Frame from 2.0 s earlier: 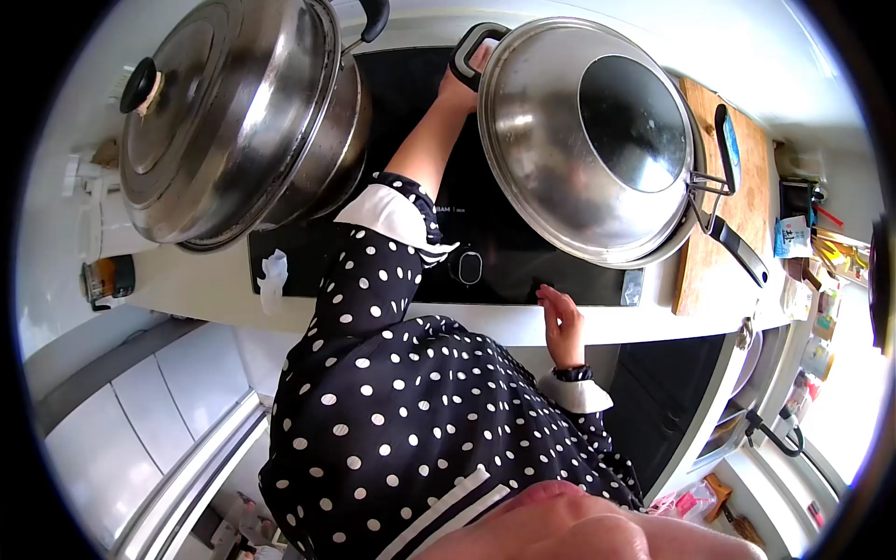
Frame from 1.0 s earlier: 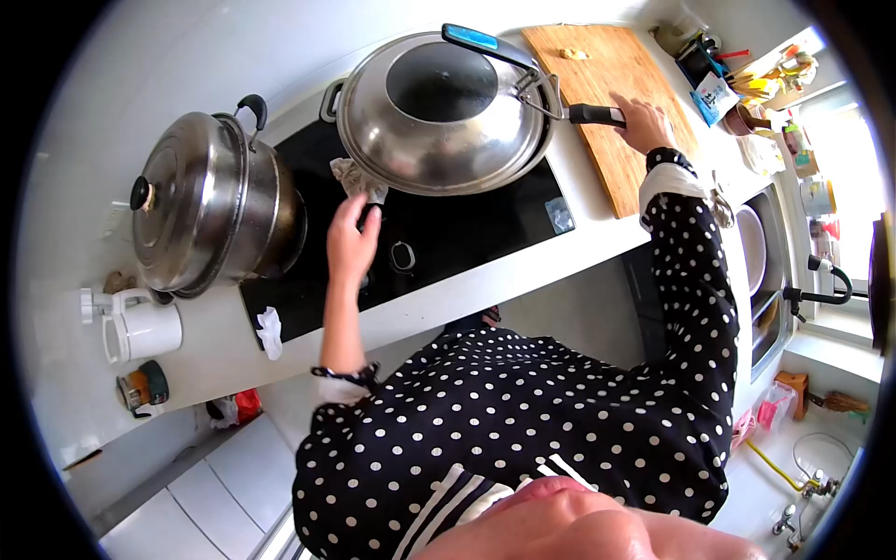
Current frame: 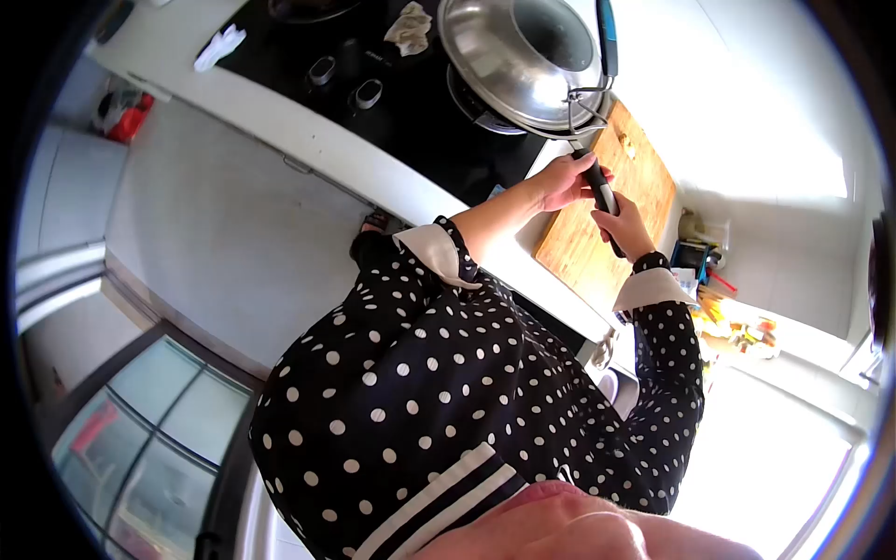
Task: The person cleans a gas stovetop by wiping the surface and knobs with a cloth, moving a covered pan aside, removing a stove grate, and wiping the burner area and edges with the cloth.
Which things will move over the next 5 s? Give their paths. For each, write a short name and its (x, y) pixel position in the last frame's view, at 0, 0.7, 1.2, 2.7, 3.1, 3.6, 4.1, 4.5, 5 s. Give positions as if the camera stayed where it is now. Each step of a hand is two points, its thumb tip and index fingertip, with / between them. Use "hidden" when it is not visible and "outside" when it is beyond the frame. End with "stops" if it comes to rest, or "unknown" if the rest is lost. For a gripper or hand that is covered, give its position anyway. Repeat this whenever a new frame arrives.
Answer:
wok with long black handle: (521, 77) (559, 59) (542, 59) (530, 65) (527, 67) (523, 71) (594, 115) (631, 212) (640, 260)
domed steel lid with glass window and blue handle: (525, 56) (557, 37) (553, 33) (545, 49) (541, 46) (536, 48) (622, 92) (661, 184) (675, 201)
left hand: (591, 152)/(603, 166) (625, 166)/(633, 174) (615, 168)/(623, 175) (582, 156)/(595, 172) (577, 161)/(585, 173) (581, 153)/(594, 162) (622, 219)/(628, 230) (627, 335)/(623, 345) (613, 390)/(599, 407)
right hand: (594, 213)/(597, 209) (610, 221)/(614, 217) (605, 223)/(609, 218) (587, 223)/(589, 215) (586, 200)/(585, 204) (566, 172)/(565, 177) (603, 239)/(600, 222) (598, 342)/(613, 326) (575, 395)/(578, 390)

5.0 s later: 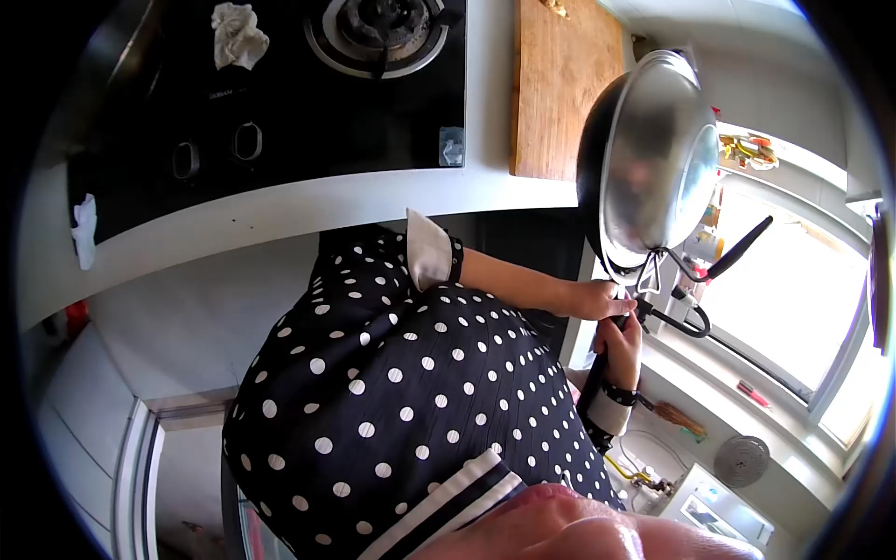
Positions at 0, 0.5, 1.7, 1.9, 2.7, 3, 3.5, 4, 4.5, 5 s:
wok with long black handle: (623, 175) (578, 187) (550, 122) (545, 128) (543, 143) (551, 150) (556, 162) (568, 176) (570, 178) (560, 170)
domed steel lid with glass window and blue handle: (661, 161) (594, 171) (560, 97) (555, 101) (552, 121) (560, 130) (568, 138) (612, 179) (607, 199) (597, 180)
left hand: (633, 306)/(626, 319) (586, 318)/(591, 315) (565, 241)/(572, 238) (563, 245)/(572, 243) (559, 263)/(566, 264) (555, 268)/(562, 272) (552, 265)/(536, 273) (623, 195)/(639, 206) (626, 202)/(628, 212) (622, 192)/(657, 214)
right hand: (602, 319)/(602, 311) (560, 326)/(574, 300) (539, 257)/(539, 250) (538, 256)/(540, 252) (537, 277)/(536, 264) (530, 278)/(535, 254) (524, 279)/(524, 275) stops

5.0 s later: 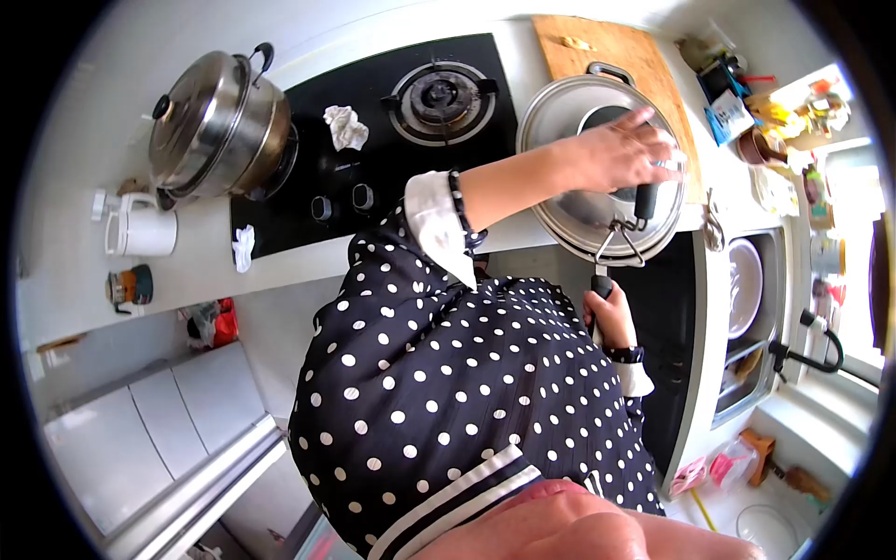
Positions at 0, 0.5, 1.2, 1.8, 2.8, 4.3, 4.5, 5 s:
domed steel lid with glass window and blue handle: (602, 165) (593, 151) (590, 148) (590, 150) (582, 186) (544, 154) (561, 157) (598, 167)
black ring stove grate: (440, 101) (441, 101) (442, 100) (447, 85) (294, 266) (202, 251) stops
left hand: (635, 169)/(679, 178) (388, 107)/(388, 94) (397, 101)/(392, 94) (404, 75)/(393, 73) (273, 314)/(269, 319) (194, 267)/(195, 274) (370, 239)/(372, 237) (619, 280)/(629, 280)
right hand: (587, 295)/(591, 295) (586, 293)/(591, 292) (587, 294)/(592, 292) (587, 294)/(592, 292) (586, 292)/(591, 276) (591, 292)/(598, 289) (591, 299)/(593, 295) (594, 304)/(596, 305)

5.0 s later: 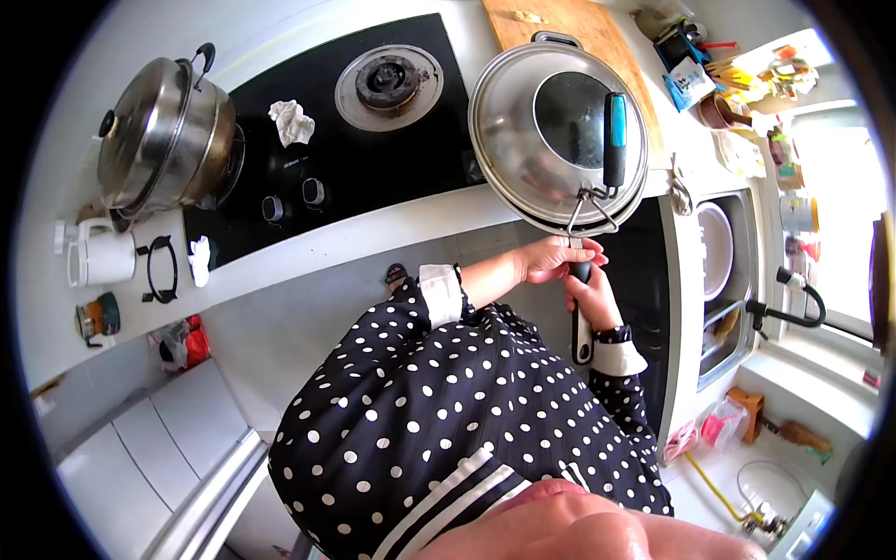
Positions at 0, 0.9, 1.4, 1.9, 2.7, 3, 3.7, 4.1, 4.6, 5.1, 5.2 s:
wok with long black handle: (557, 144) (265, 308) (138, 319) (126, 299) (127, 295) (127, 291) stops
domed steel lid with glass window and blue handle: (560, 133) (228, 328) (121, 329) (109, 309) (111, 301) (113, 299) (106, 298) (121, 285) (128, 284) stops
left hand: (591, 251)/(601, 250) (390, 327)/(395, 297) (168, 311)/(170, 290) (146, 294)/(150, 277) (153, 296)/(157, 291) (110, 290)/(108, 283) (75, 301)/(72, 289) (90, 289)/(92, 277) (102, 285)/(103, 275) (105, 291)/(90, 268) (101, 293)/(87, 281)
right hand: (566, 278)/(569, 279) (398, 346)/(385, 327) (171, 327)/(171, 313) (151, 304)/(155, 292) (153, 286)/(159, 279) (154, 283)/(164, 265) (157, 281)/(162, 260) (156, 282)/(161, 261) (154, 283)/(161, 261) (158, 276)/(164, 250) (158, 278)/(158, 246)

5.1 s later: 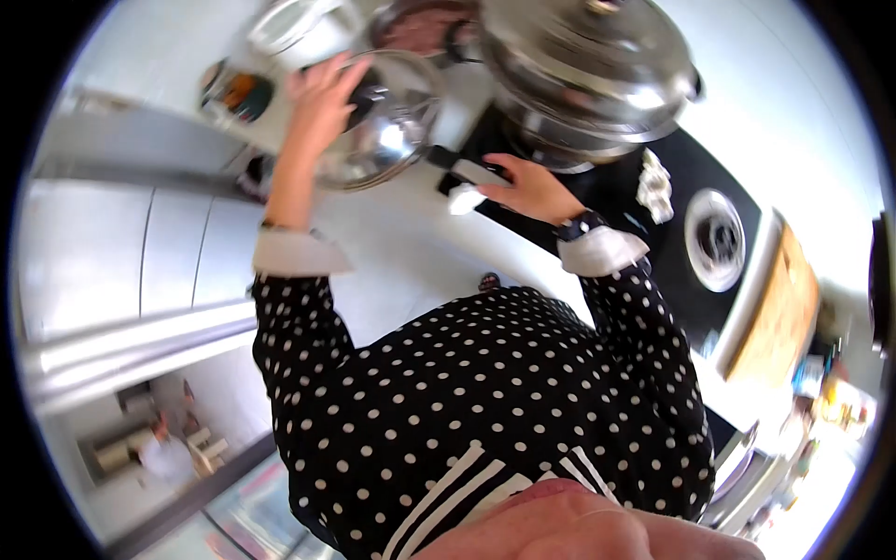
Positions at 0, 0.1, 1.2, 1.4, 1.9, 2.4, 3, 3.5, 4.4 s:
wok with long black handle: (381, 126) (387, 126) (439, 140) stops
domed steel lid with glass window and blue handle: (375, 116) (405, 123) stops
crumpled stained white cloth: (654, 186) (654, 186) (654, 186) (654, 186) (654, 186) (654, 186) (654, 186) (650, 184) (712, 157)
left hand: (347, 103)/(367, 59) (358, 107)/(361, 72) (743, 331)/(791, 327) (748, 435)/(791, 425) (776, 452)/(771, 421) (723, 290)/(727, 284) (721, 317)/(723, 305) (680, 288)/(685, 274) (732, 308)/(767, 293)
right hand: (481, 191)/(490, 162) (489, 201)/(500, 159) (741, 202)/(743, 197) (761, 182)/(763, 174) (838, 203)/(839, 197) (652, 361)/(637, 315) (654, 471)/(635, 489) (662, 206)/(665, 174) (701, 161)/(713, 150)

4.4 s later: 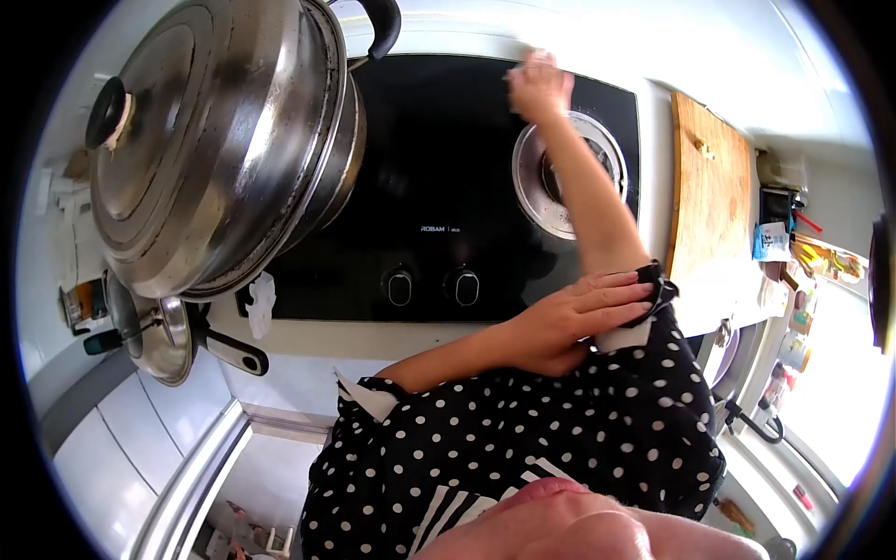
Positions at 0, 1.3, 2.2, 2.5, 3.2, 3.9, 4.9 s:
crumpled stained white cloth: (533, 59) (365, 32) (301, 52) (465, 35) (378, 35) hidden (512, 42)
left hand: (591, 338)/(647, 309) (566, 271)/(577, 198) (552, 264)/(554, 187) (631, 297)/(656, 219) (575, 245)/(569, 205) (561, 256)/(555, 227) (652, 302)/(662, 279)
right hand: (509, 79)/(523, 54) (373, 48)/(347, 48) (321, 70)/(312, 64) (478, 54)/(460, 45) (358, 60)/(346, 58) (352, 49)/(348, 45) (527, 63)/(514, 51)

